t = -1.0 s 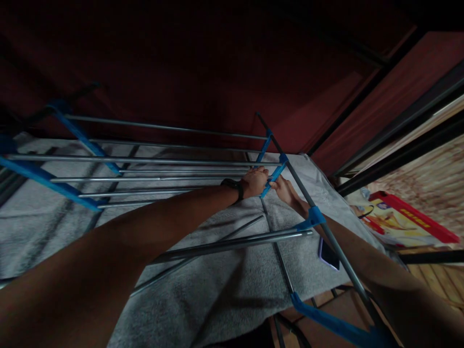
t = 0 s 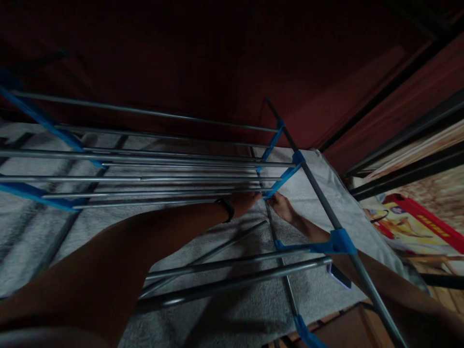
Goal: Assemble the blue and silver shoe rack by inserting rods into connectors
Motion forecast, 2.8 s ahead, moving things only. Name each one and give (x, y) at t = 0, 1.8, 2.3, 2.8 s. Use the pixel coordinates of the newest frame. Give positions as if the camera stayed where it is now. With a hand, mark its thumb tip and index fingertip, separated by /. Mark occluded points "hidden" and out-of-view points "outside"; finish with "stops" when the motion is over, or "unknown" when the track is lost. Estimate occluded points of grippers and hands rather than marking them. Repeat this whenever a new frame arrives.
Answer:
blue and silver shoe rack: (185, 191) hidden (198, 200) (181, 208)
left hand: (253, 202)/(262, 198) (255, 218)/(255, 219) unknown

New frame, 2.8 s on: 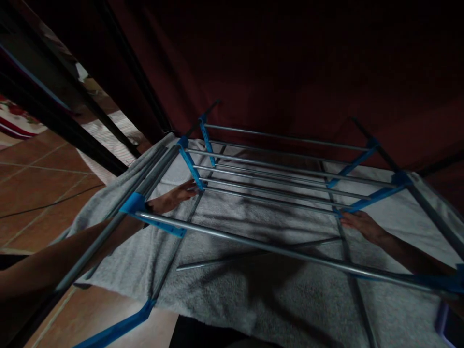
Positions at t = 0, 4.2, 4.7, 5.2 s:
right hand: (339, 212)/(341, 215) (194, 235)/(188, 231) stops

